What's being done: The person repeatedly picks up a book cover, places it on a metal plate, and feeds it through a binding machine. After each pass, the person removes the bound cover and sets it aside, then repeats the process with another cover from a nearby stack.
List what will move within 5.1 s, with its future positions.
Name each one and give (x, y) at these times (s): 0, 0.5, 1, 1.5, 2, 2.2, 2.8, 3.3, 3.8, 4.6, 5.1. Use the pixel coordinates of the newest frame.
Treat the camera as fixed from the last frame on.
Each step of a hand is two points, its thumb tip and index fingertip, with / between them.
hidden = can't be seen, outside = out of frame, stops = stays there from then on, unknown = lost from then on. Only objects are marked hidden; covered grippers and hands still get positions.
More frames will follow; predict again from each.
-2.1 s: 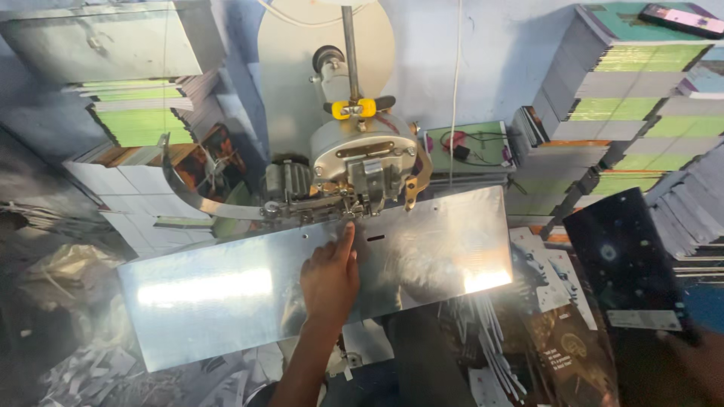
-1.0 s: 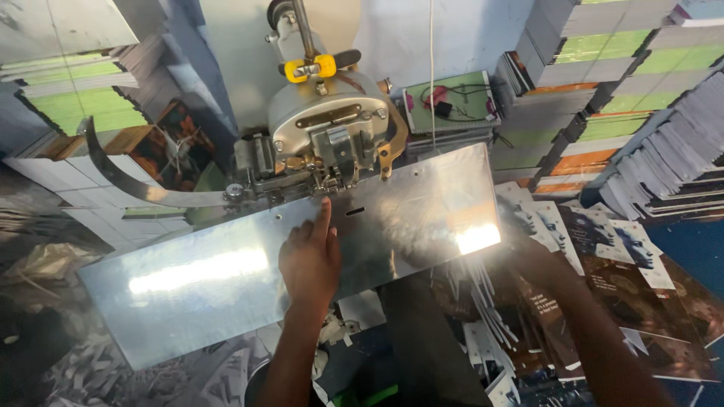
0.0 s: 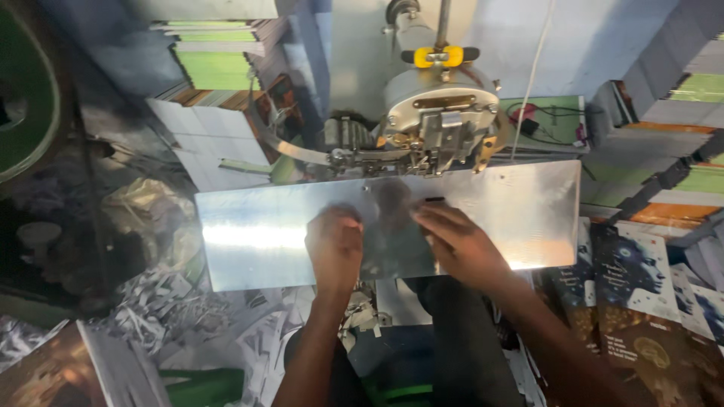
blue and brown glossy book cover: (45, 379) (45, 379) (45, 379) outside outside outside outside outside outside outside outside
left hand: (354, 226)/(353, 222) (314, 239)/(300, 218) (251, 298)/(234, 282) (126, 405)/(76, 394) outside outside outside outside/(171, 392) (113, 347)/(114, 330) (106, 346)/(95, 338) outside
right hand: (429, 239)/(416, 214) (334, 232)/(314, 209) (284, 219)/(284, 182) (284, 221)/(283, 185) (284, 222)/(283, 186) (286, 222)/(285, 187) (262, 262)/(253, 233) (196, 373)/(189, 361) (215, 348)/(205, 336) (212, 357)/(214, 362) (239, 347)/(237, 353)

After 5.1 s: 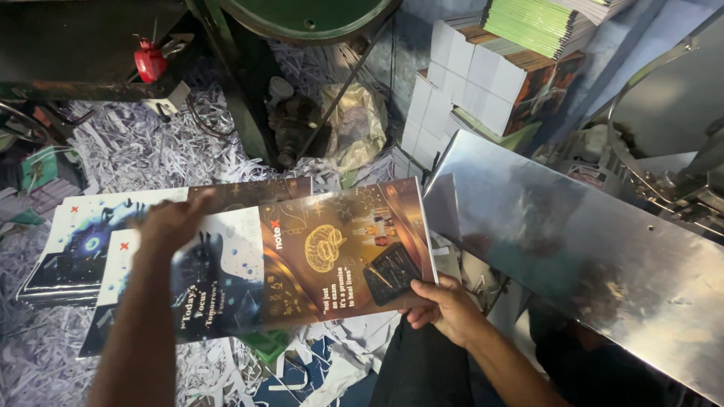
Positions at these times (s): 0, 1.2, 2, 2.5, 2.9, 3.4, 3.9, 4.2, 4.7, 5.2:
blue and brown glossy book cover: (265, 269) (246, 226) (294, 168) (385, 133) (422, 155) (459, 193) (496, 215) (516, 225) (544, 237) (554, 244)
left hand: (208, 195)/(195, 217) (56, 213)/(52, 207) (88, 69)/(80, 56) outside (308, 41)/(311, 31) (358, 87)/(364, 80) (389, 110)/(394, 101) (408, 118)/(414, 109) (428, 125)/(434, 115) (439, 127)/(445, 117)
right hand: (418, 283)/(407, 285) (432, 234)/(424, 245) (498, 242)/(488, 245) (577, 230)/(565, 221) (605, 223)/(589, 217) (646, 246)/(643, 267) (704, 274)/(692, 288) outside outside outside

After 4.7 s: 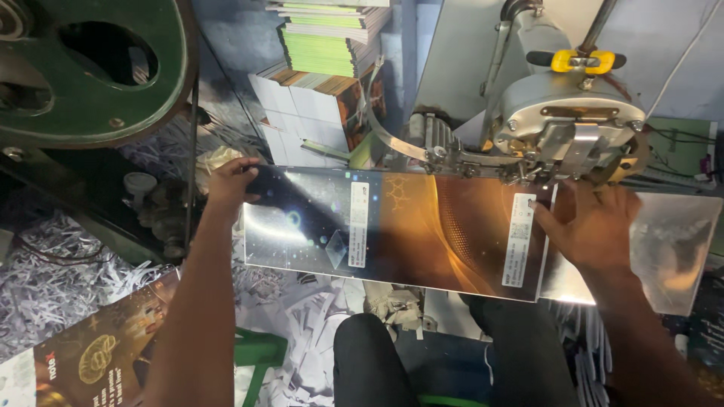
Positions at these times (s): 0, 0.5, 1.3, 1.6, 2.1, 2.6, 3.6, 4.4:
blue and brown glossy book cover: (380, 228) (391, 230) (431, 235) (445, 236) (468, 240) (495, 240) (552, 245) (606, 249)
left hand: (256, 172)/(258, 161) (265, 171)/(267, 160) (300, 176)/(296, 165) (313, 175)/(307, 163) (333, 179)/(327, 167) (355, 180)/(348, 167) (390, 201)/(393, 187) (439, 213)/(448, 190)
right hand: (535, 210)/(563, 178) (552, 224)/(567, 182) (599, 230)/(619, 193) (623, 237)/(619, 213) (647, 236)/(649, 213) (683, 237)/(693, 204) (569, 212)/(582, 180) (564, 211)/(583, 178)

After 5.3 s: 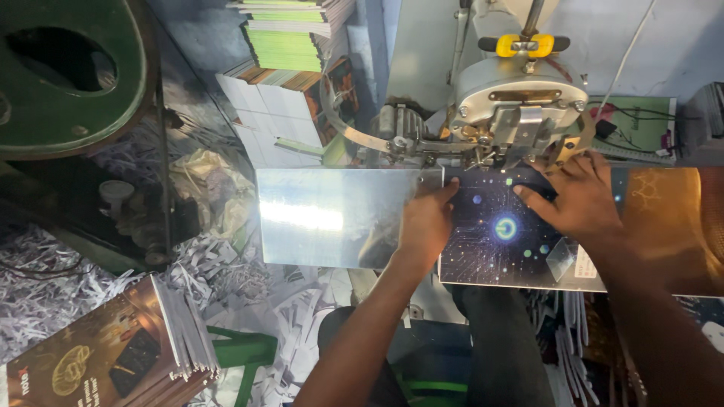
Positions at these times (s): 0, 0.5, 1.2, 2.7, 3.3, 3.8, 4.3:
blue and brown glossy book cover: (620, 230) (632, 227) (665, 233) outside (675, 321) stops
left hand: (447, 205)/(458, 180) (457, 204)/(466, 180) (451, 209)/(463, 190) (458, 215)/(465, 190) (463, 216)/(470, 191) (455, 222)/(456, 193) (415, 237)/(407, 226)
right hand: (521, 195)/(534, 159) (530, 194)/(543, 162) (671, 213)/(654, 162) (686, 331)/(708, 300) (689, 270)/(709, 243) (584, 238)/(587, 210) (443, 232)/(444, 204)

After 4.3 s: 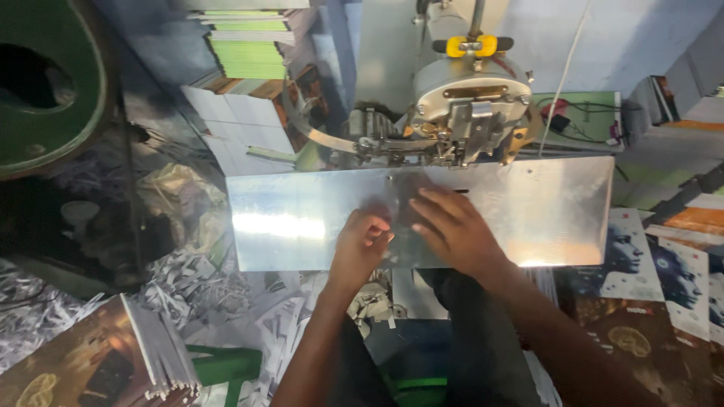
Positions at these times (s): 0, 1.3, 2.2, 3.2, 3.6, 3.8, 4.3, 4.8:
blue and brown glossy book cover: (51, 371) outside outside outside outside outside outside (118, 372)
left hand: (391, 237)/(382, 226) (165, 393)/(95, 382) (193, 398)/(172, 381) (160, 317)/(157, 306) (160, 319)/(152, 312) (163, 321)/(156, 314) (120, 322)/(108, 322) outside
right hand: (416, 229)/(414, 202) (307, 201)/(309, 170) (270, 279)/(271, 252) (245, 348)/(237, 328) (249, 345)/(254, 308) (247, 350)/(250, 346) (297, 340)/(299, 352) (353, 325)/(349, 329)

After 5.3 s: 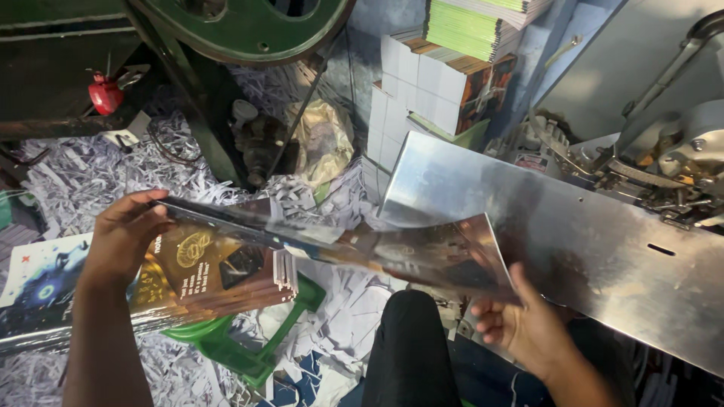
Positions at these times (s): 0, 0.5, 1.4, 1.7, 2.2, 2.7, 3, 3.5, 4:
blue and brown glossy book cover: (311, 246) (311, 241) (338, 117) (364, 135) (403, 181) (445, 199) (473, 209) (494, 215) (497, 218)
left hand: (160, 210)/(164, 195) (138, 182)/(140, 168) (184, 18)/outside (247, 38)/(252, 22) (307, 97)/(313, 88) (345, 119)/(350, 109) (366, 123)/(371, 113) (385, 127)/(390, 117) (386, 128)/(391, 117)
right hand: (523, 279)/(486, 279) (527, 293)/(511, 288) (514, 197)/(508, 197) (523, 187)/(512, 189) (562, 208)/(559, 217) (621, 229)/(617, 236) (652, 243)/(657, 254) (678, 252)/(710, 218) (682, 265)/(710, 225)

